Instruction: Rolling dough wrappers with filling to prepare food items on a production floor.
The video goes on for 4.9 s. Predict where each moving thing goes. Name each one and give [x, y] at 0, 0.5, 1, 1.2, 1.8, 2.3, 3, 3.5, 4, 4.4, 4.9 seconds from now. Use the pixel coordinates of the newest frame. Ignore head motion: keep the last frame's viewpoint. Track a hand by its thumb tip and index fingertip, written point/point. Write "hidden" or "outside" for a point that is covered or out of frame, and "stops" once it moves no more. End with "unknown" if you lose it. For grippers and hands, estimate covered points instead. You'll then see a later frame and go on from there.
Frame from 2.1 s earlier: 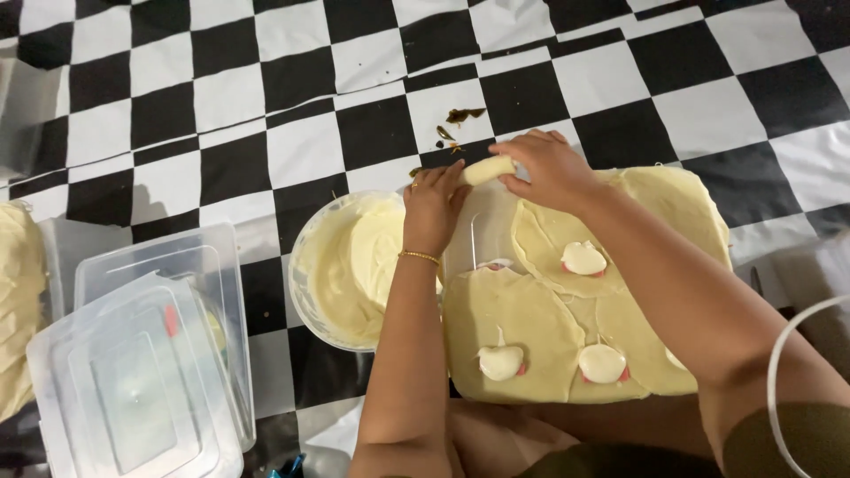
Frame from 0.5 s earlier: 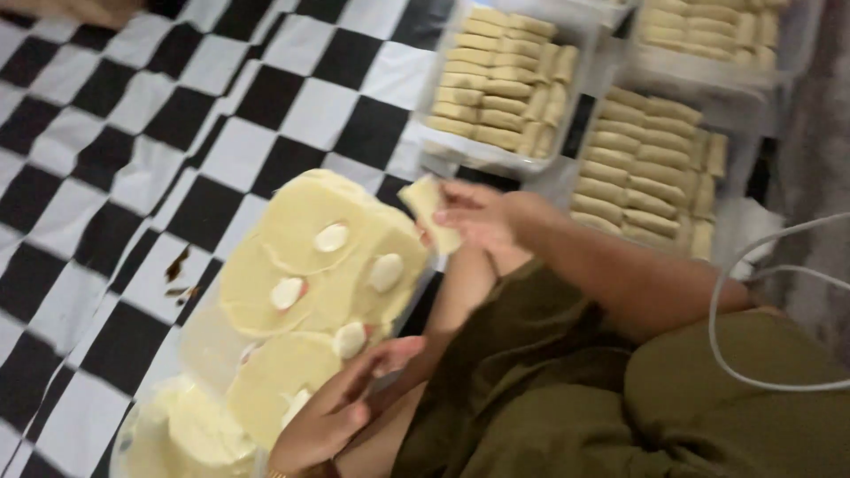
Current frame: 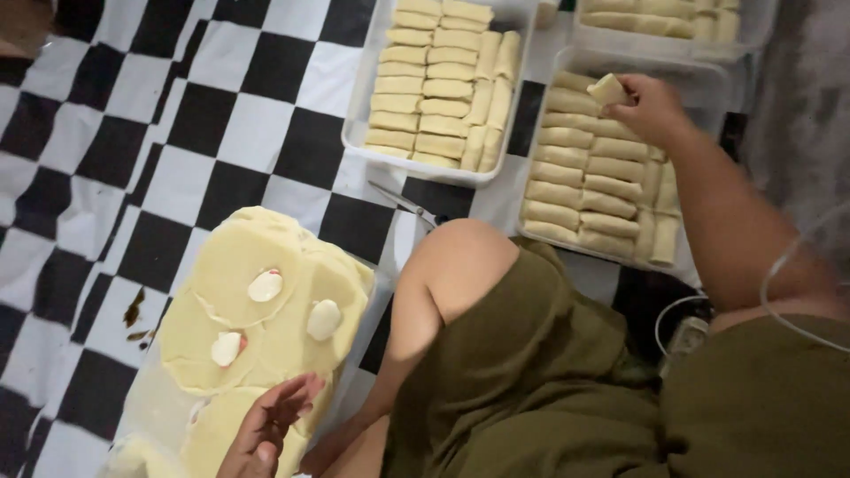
filled dough roll: [608, 90] [577, 100] hidden hidden hidden hidden hidden hidden hidden hidden hidden
dough wrapper with filling: [250, 266] [250, 266] [250, 266] [250, 266] [272, 275] [271, 278] [267, 281] [273, 274] stops
left hand: [265, 448]/[299, 384] [267, 468]/[284, 446] [291, 375]/[269, 361] [310, 319]/[298, 314] [314, 305]/[305, 314] [313, 309]/[301, 309] [277, 304]/[273, 305] [277, 311]/[276, 309] [294, 305]/[293, 292] [293, 306]/[283, 291] [308, 300]/[298, 290]
right hand: [610, 114]/[615, 80] [590, 112]/[587, 89] [357, 145]/[339, 109] [289, 227]/[269, 201] [336, 279]/[342, 271] [318, 272]/[322, 266] [295, 297]/[289, 297] [347, 235]/[329, 224] [298, 260]/[291, 258] [298, 275]/[285, 273] [315, 287]/[295, 275]

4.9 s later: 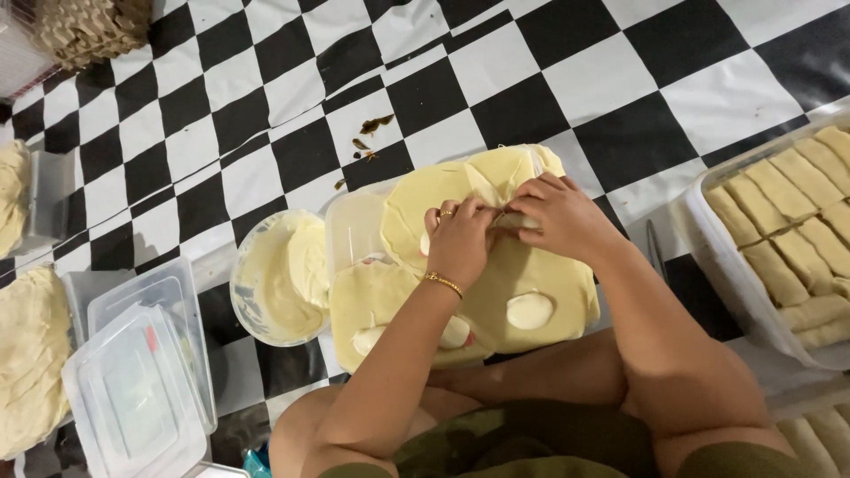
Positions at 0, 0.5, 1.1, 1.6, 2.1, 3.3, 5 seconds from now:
dough wrapper with filling: [502, 199] [499, 199] [499, 199] [497, 179] [500, 177] [486, 189] outside
left hand: [495, 234]/[494, 217] [490, 226]/[488, 205] [492, 222]/[484, 202] [478, 186]/[490, 176] [487, 188]/[489, 167] [488, 186]/[492, 160] unknown
right hand: [521, 234]/[515, 209] [515, 234]/[511, 200] [519, 216]/[513, 198] [524, 178]/[511, 175] [517, 189]/[505, 167] [492, 245]/[475, 161] outside

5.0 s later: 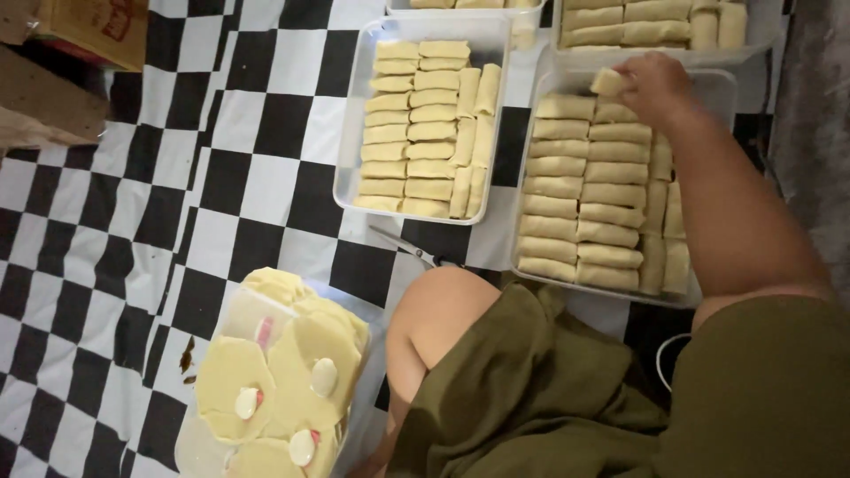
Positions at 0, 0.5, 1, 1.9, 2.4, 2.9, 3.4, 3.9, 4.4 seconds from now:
dough wrapper with filling: [235, 386] [235, 386] [235, 386] [253, 413] [262, 405] [248, 410] [263, 396] [261, 399] [257, 410]
right hand: [619, 96]/[616, 70] [622, 74]/[631, 75] unknown

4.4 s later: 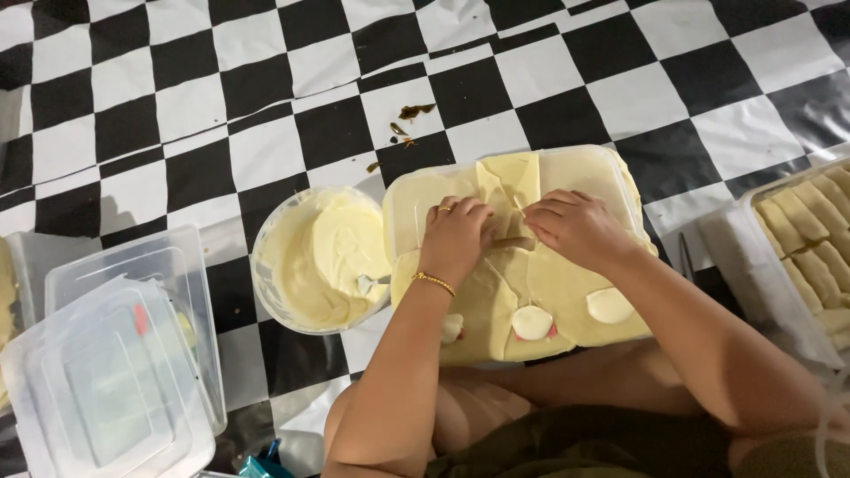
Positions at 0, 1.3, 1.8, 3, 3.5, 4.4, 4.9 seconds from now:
dough wrapper with filling: [509, 207] [511, 187] [500, 170] [504, 161] [518, 220] [627, 346] [820, 427]
left hand: [493, 233]/[491, 215] [496, 194]/[488, 186] [488, 179]/[491, 174] [482, 180]/[484, 161] [498, 205]/[535, 184] [598, 302]/[636, 292] outside
right hand: [536, 222]/[532, 220] [532, 204]/[529, 193] [525, 178]/[519, 175] [528, 170]/[521, 152] [518, 208]/[519, 180] [642, 402]/[654, 367] outside/[814, 394]

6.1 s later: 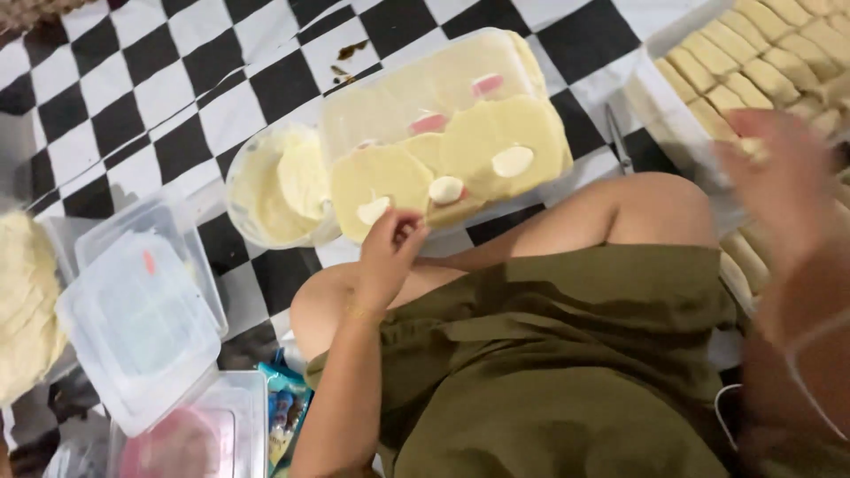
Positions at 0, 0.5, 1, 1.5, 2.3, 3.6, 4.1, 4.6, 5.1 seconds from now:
left hand: [425, 236]/[424, 225] [481, 201]/[472, 201] [483, 199]/[476, 198] [477, 195]/[474, 198] [469, 196]/[467, 188] [475, 196]/[473, 198] stops
right hand: [720, 164]/[732, 138] [541, 179]/[550, 174] [522, 151]/[512, 153] [534, 153]/[521, 163] [541, 175]/[509, 169] [530, 158]/[517, 170] [528, 159]/[517, 165] [526, 156]/[519, 166] [526, 163]/[509, 170]

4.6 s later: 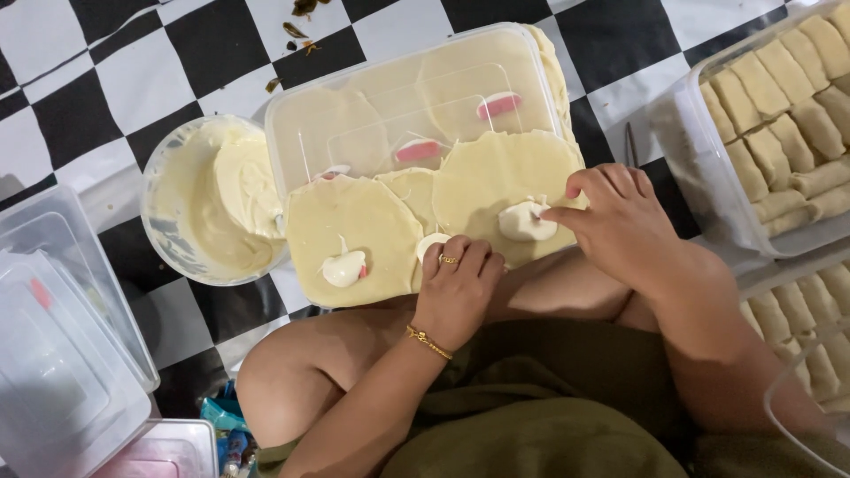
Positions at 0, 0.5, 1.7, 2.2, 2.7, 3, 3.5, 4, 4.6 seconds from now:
left hand: [504, 261]/[498, 262] [501, 260]/[496, 261] [498, 260]/[494, 262] [495, 259]/[495, 261] [495, 258]/[493, 263] [494, 258]/[495, 265] [528, 310]/[521, 306] [528, 326]/[528, 308] [499, 351]/[505, 330]
right hand: [570, 211]/[558, 221] [566, 216]/[543, 220] [552, 234]/[535, 243] [545, 225]/[524, 232] [551, 212]/[542, 217] [542, 206]/[535, 208] [562, 205]/[540, 211] [591, 230]/[557, 206] [611, 222]/[570, 196]

